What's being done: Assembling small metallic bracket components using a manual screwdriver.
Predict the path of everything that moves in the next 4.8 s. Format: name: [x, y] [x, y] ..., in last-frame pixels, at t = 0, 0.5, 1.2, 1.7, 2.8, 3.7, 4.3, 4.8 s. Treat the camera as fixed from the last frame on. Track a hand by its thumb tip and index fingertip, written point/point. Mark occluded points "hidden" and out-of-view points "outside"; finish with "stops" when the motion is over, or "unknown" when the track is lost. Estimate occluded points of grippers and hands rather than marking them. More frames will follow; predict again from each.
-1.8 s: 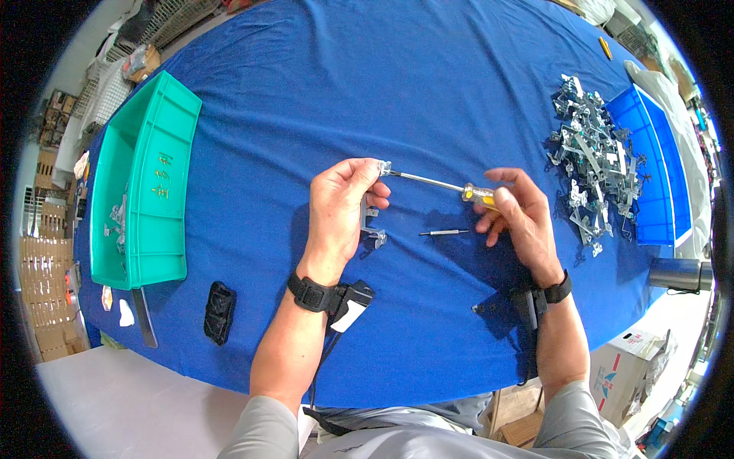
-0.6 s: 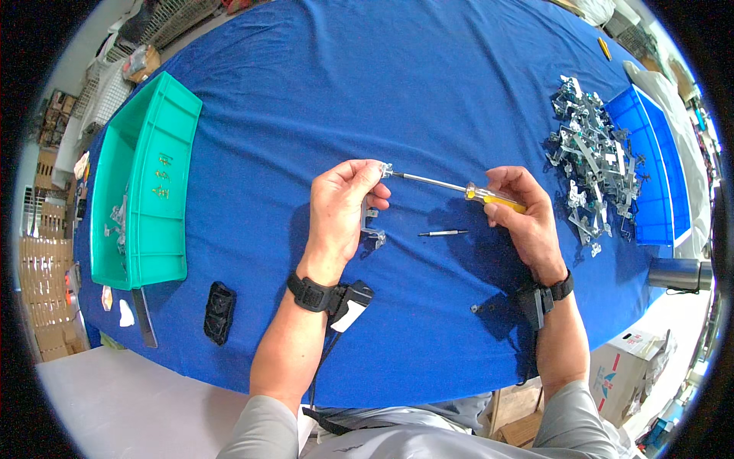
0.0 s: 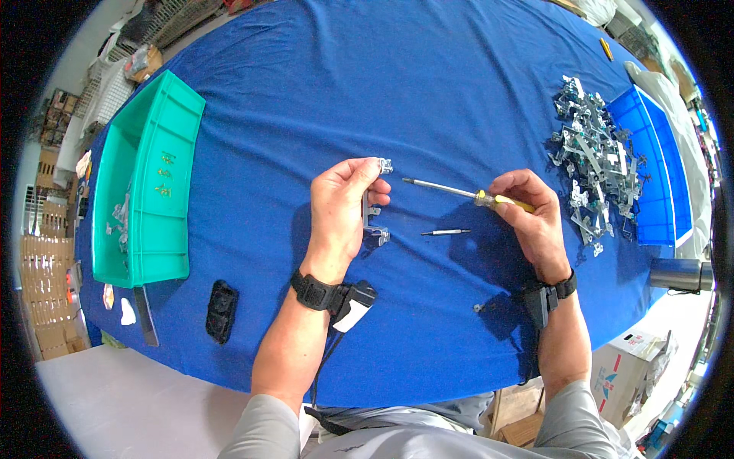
bent metal bracket: [370, 205] [394, 218] [399, 226] [402, 229] [386, 246] [481, 312] [391, 180] [384, 187]
left hand: [372, 161]/[381, 165] [408, 175]/[417, 177] [412, 183]/[420, 186] [414, 184]/[417, 195] [423, 199]/[425, 213] [467, 299]/[480, 299] [372, 176]/[381, 140] [365, 177]/[374, 141]
right hand: [499, 204]/[497, 187] [474, 199]/[481, 187] [428, 199]/[435, 205] [431, 206]/[439, 204] [468, 183]/[472, 182] [468, 202]/[471, 193] [494, 171]/[486, 171] [504, 181]/[502, 184]

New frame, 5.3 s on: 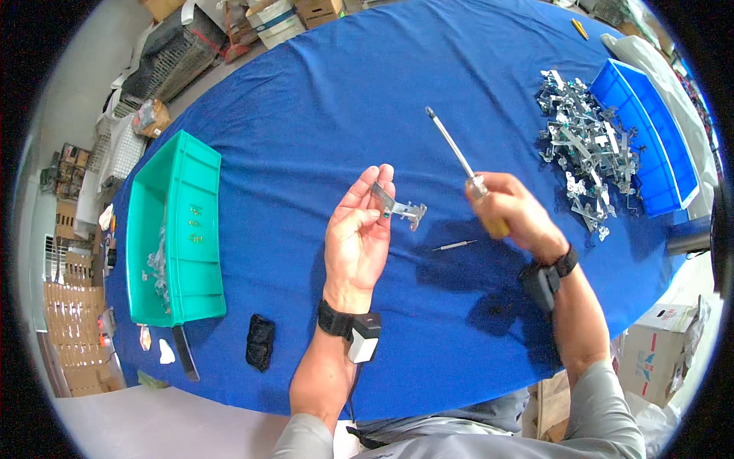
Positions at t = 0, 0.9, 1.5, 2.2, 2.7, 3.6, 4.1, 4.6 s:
yellow-handled screwdriver: [471, 176] [483, 182] [479, 182] [470, 206] [477, 185] [472, 187] stops
bent metal bracket: [396, 208] [433, 206] [405, 225] [383, 228] [376, 232] stops
left hand: [375, 212]/[374, 170] [392, 204]/[388, 176] [406, 209]/[410, 194] [383, 201]/[390, 199] [374, 199]/[383, 199] stops
right hand: [473, 203]/[473, 209] [462, 203]/[464, 213] [459, 195]/[465, 210] [490, 230]/[487, 215] [488, 210]/[480, 200] [488, 197]/[482, 203] stops

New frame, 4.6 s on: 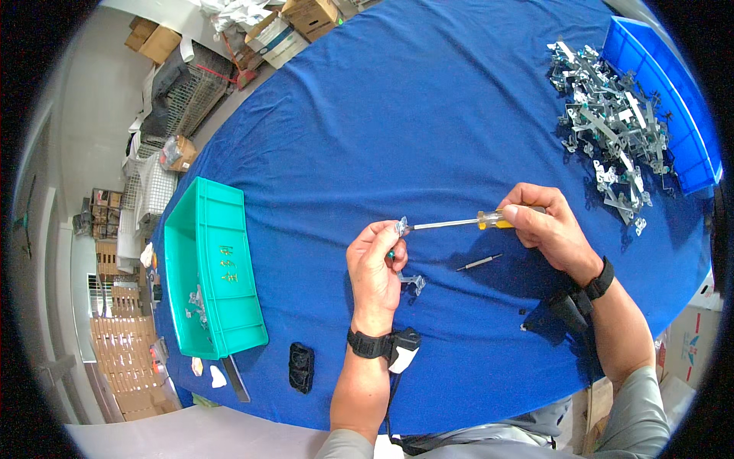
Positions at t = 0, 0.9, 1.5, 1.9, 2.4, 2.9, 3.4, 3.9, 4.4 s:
right hand: [509, 208]/[506, 219] [502, 229]/[510, 228] [501, 214]/[512, 220] [503, 213]/[518, 225] [499, 225]/[506, 222] [498, 219]/[507, 224] [501, 219]/[508, 224] [500, 216]/[514, 222] [500, 228]/[514, 226]

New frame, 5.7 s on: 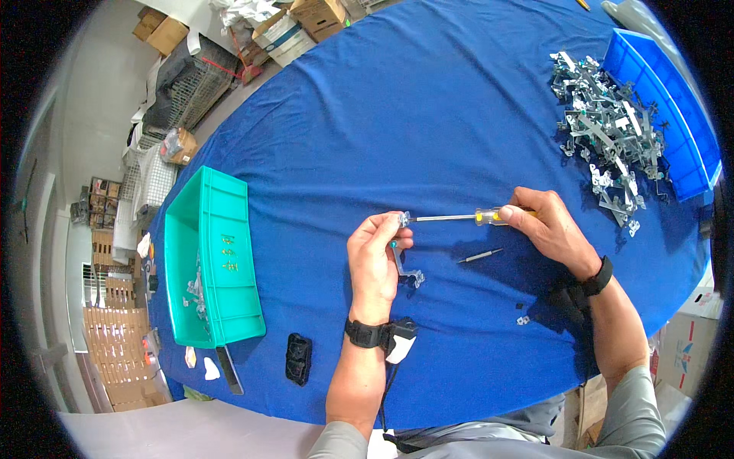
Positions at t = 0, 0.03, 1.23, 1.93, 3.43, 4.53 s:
yellow-handled screwdriver: [475, 216] [475, 215] [480, 213] [489, 221] [477, 231] [476, 226]
bent metal bracket: [397, 254] [397, 253] [424, 260] [425, 268] [429, 254] [428, 252]
left hand: [391, 215]/[401, 217] [392, 215]/[401, 217] [407, 228]/[413, 231] [413, 235]/[415, 243] [409, 222]/[414, 230] [407, 225]/[411, 228]
right hand: [501, 210]/[516, 222] [501, 210]/[515, 222] [504, 211]/[513, 215] [517, 194]/[519, 211] [497, 225]/[505, 228] [499, 221]/[505, 220]

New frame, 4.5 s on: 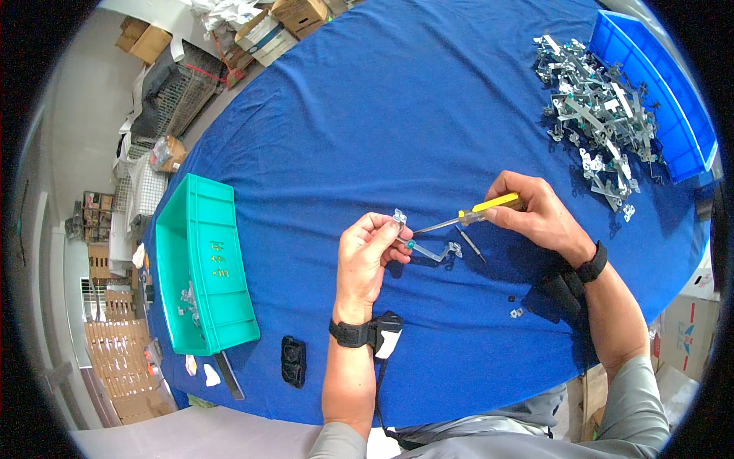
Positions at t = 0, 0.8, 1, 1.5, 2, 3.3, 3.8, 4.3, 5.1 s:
yellow-handled screwdriver: [463, 218] [471, 206] [471, 199] [469, 198] [470, 197] [474, 192] [472, 198] [471, 198] [476, 206]
bent metal bracket: [416, 247] [398, 260] [402, 259] [406, 260] [407, 261] stops
right hand: [487, 212]/[494, 210] [511, 172]/[508, 187] [514, 169]/[509, 183] [511, 170]/[505, 182] [513, 170]/[504, 180] [518, 165]/[511, 177] [513, 168]/[507, 182] [514, 169]/[507, 180] [509, 185]/[508, 178]

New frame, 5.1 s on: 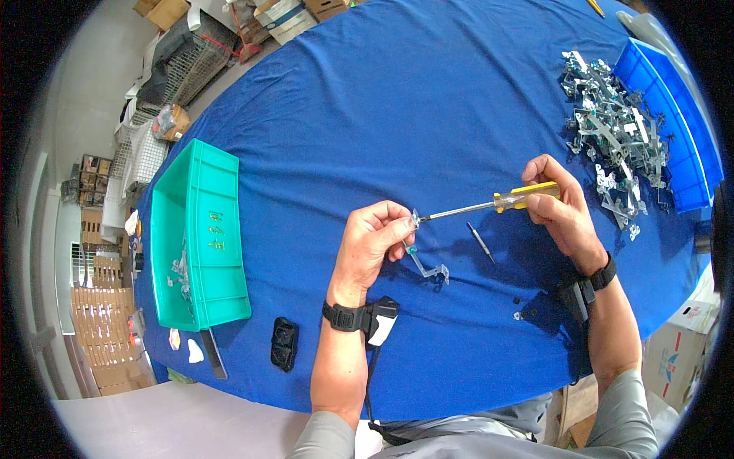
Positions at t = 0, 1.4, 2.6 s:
yellow-handled screwdriver: [493, 204] [491, 200] [493, 249]
bent metal bracket: [415, 257] [428, 239] [491, 259]
left hand: [411, 219]/[411, 221] [402, 212]/[410, 213] [472, 224]/[477, 227]
right hand: [529, 188]/[526, 182] [530, 173]/[529, 195] [491, 231]/[495, 218]

